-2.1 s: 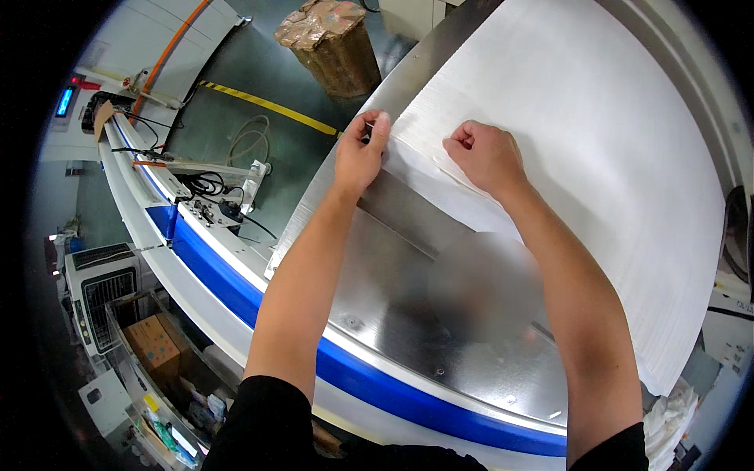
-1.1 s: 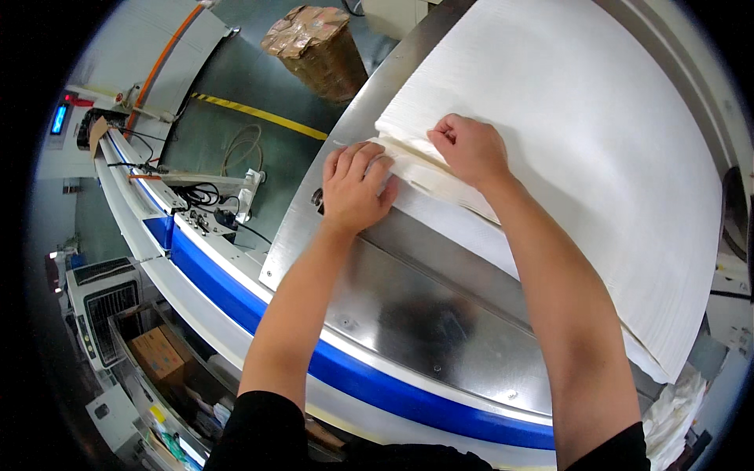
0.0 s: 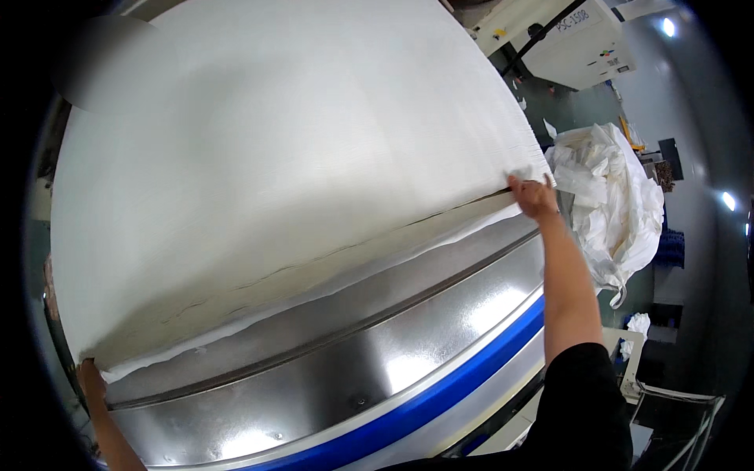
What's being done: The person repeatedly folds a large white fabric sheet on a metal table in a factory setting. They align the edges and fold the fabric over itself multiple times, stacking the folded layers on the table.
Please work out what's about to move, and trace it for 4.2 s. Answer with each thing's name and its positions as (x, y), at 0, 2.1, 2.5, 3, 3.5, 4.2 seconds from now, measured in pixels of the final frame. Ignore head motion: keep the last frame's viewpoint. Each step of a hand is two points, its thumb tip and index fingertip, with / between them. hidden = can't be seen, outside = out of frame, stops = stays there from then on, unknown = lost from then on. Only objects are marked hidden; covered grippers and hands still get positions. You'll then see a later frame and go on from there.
long bundle of folded white fabric: (324, 277) (360, 429) (340, 419) stops
left hand: (91, 362)/(91, 357) outside/(153, 470) (170, 457)/(163, 450) (160, 417)/(147, 409) (153, 396)/(136, 385) (135, 395)/(117, 384)
right hand: (515, 185)/(522, 187) (561, 318)/(558, 308) (541, 330)/(539, 325) (442, 352)/(444, 348) (116, 352)/(117, 341) (84, 330)/(88, 323)

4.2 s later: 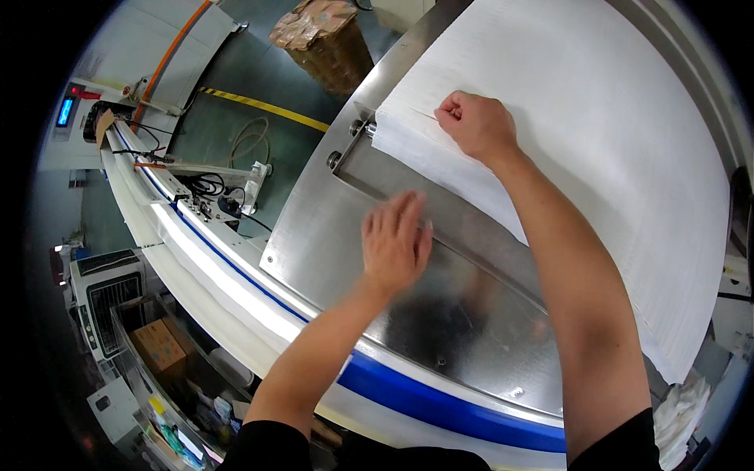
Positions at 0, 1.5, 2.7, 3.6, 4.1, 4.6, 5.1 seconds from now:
long bundle of folded white fabric: (495, 194) (592, 300) (563, 361) (445, 405) (490, 413) (457, 392) (457, 392)
left hand: (424, 229)/(420, 196) (326, 122)/(336, 113) (246, 218)/(259, 205) (227, 283)/(220, 274) (343, 318)/(341, 300) (350, 319)/(347, 302) (399, 316)/(397, 302)
right hand: (444, 113)/(448, 115) (671, 359)/(662, 366) (661, 439)/(665, 428) (609, 460)/(609, 461) (596, 463)/(600, 450) (593, 438)/(600, 429) (578, 417)/(581, 412)

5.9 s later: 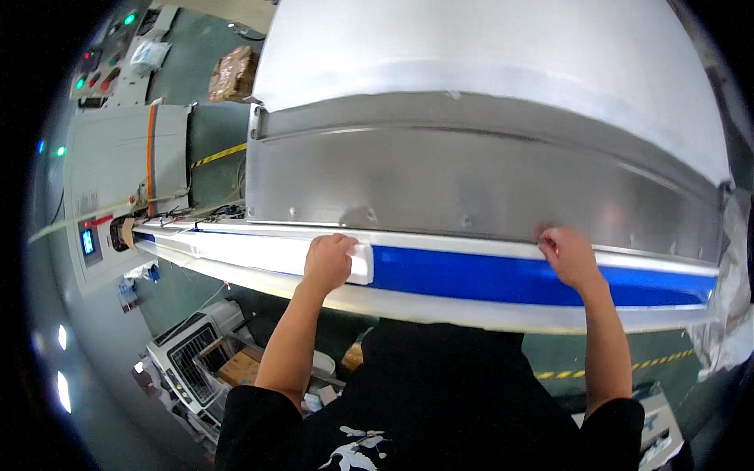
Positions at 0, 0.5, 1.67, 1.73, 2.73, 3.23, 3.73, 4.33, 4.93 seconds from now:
long bundle of folded white fabric: (224, 248) (190, 236) hidden hidden hidden hidden hidden hidden hidden
long bundle of folded white fabric: hidden (419, 77) (340, 81) (343, 81) (423, 88) (547, 114) (557, 133) (547, 105) (502, 293)
left hand: (346, 254)/(354, 243) (330, 144)/(318, 127) (283, 103)/(271, 83) (282, 102)/(272, 81) (269, 130)/(270, 107) (261, 114)/(264, 111) (234, 130)/(236, 122) (207, 136)/(216, 129) (257, 268)/(259, 267)
right hand: (546, 247)/(548, 242) (401, 128)/(409, 127) (291, 69)/(297, 66) (291, 68)/(297, 66) (456, 71)/(473, 76) (687, 140)/(688, 161) (712, 187)/(711, 180) (750, 233)/(748, 217) (703, 317)/(703, 318)

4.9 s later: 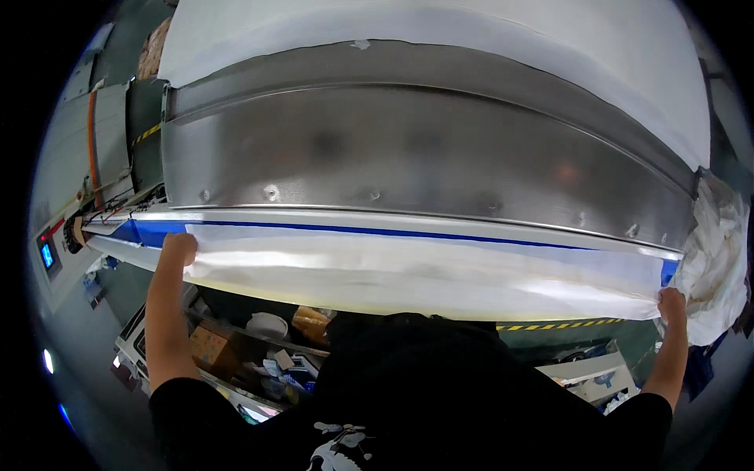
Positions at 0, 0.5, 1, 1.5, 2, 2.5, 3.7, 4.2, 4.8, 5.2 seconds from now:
long bundle of folded white fabric: (424, 271) (377, 259) (422, 257) (334, 248) (215, 264) (146, 269) (146, 269) hidden hidden hidden
long bundle of folded white fabric: hidden hidden hidden hidden hidden hidden (357, 18) (357, 18) (273, 43) (265, 46)
left hand: (187, 256)/(189, 253) (168, 232)/(166, 225) (241, 207)/(238, 198) (316, 224)/(315, 214) (346, 245)/(353, 226) (304, 247)/(312, 231) (248, 157)/(239, 140) (239, 123)/(225, 105) (198, 93)/(181, 78) (189, 78)/(179, 66)
right hand: (662, 299)/(663, 299) (653, 301)/(654, 298) (598, 285)/(601, 265) (558, 265)/(564, 253) (523, 275)/(529, 264) (518, 273)/(524, 260) (360, 138)/(372, 131) (194, 49)/(201, 44) (195, 42)/(204, 37) (195, 40)/(204, 35)

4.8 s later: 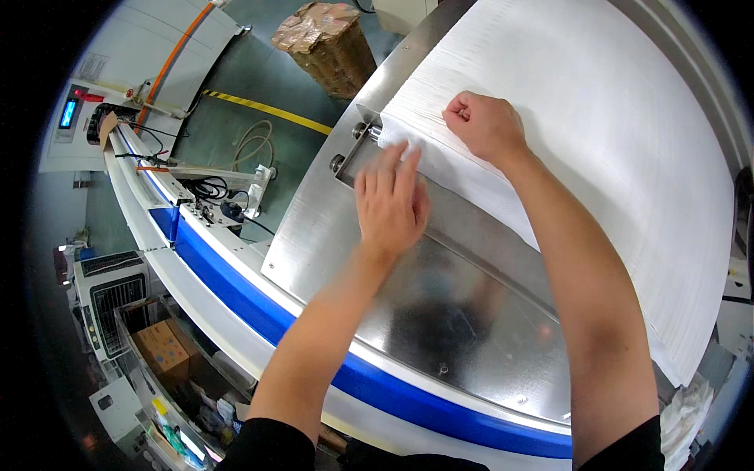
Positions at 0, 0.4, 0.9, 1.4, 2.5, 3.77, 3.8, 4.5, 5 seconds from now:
long bundle of folded white fabric: (507, 198) (506, 199) (515, 244) (603, 302) (631, 333) (479, 429) (484, 433) (461, 408) (392, 401)
left hand: (420, 189)/(419, 152) (412, 151)/(417, 125) (390, 178)/(397, 160) (374, 150)/(401, 133) (299, 107)/(316, 103) (282, 279)/(276, 266) (291, 287)/(286, 272) (409, 368)/(408, 356) (494, 442)/(512, 426)
right hand: (452, 115)/(456, 116) (452, 113)/(457, 113) (471, 167)/(476, 168) (665, 339)/(655, 347) (685, 398)/(689, 387) outside outside/(608, 470) (586, 447)/(589, 443) (564, 449)/(565, 445)

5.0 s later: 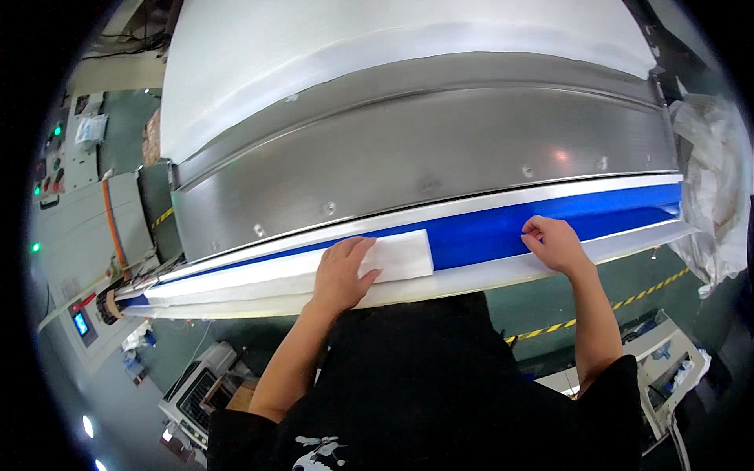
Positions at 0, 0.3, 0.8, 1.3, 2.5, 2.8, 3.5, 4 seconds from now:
long bundle of folded white fabric: (259, 279) (218, 287) (164, 299) (164, 299) hidden hidden hidden hidden
long bundle of folded white fabric: hidden hidden hidden (288, 76) (240, 115) (231, 117) (243, 130) (353, 78)
left hand: (374, 270)/(371, 241) (338, 275)/(331, 249) (336, 276)/(330, 258) (248, 220)/(238, 208) (196, 167)/(183, 159) (183, 153)/(172, 140) (188, 172)/(181, 164) (188, 159)/(193, 144)
right hand: (527, 239)/(529, 232) (512, 246)/(515, 240) (489, 222)/(494, 214) (323, 174)/(332, 168) (184, 123)/(189, 119) (183, 122)/(189, 118) (194, 134)/(204, 129) (513, 23)/(530, 45)

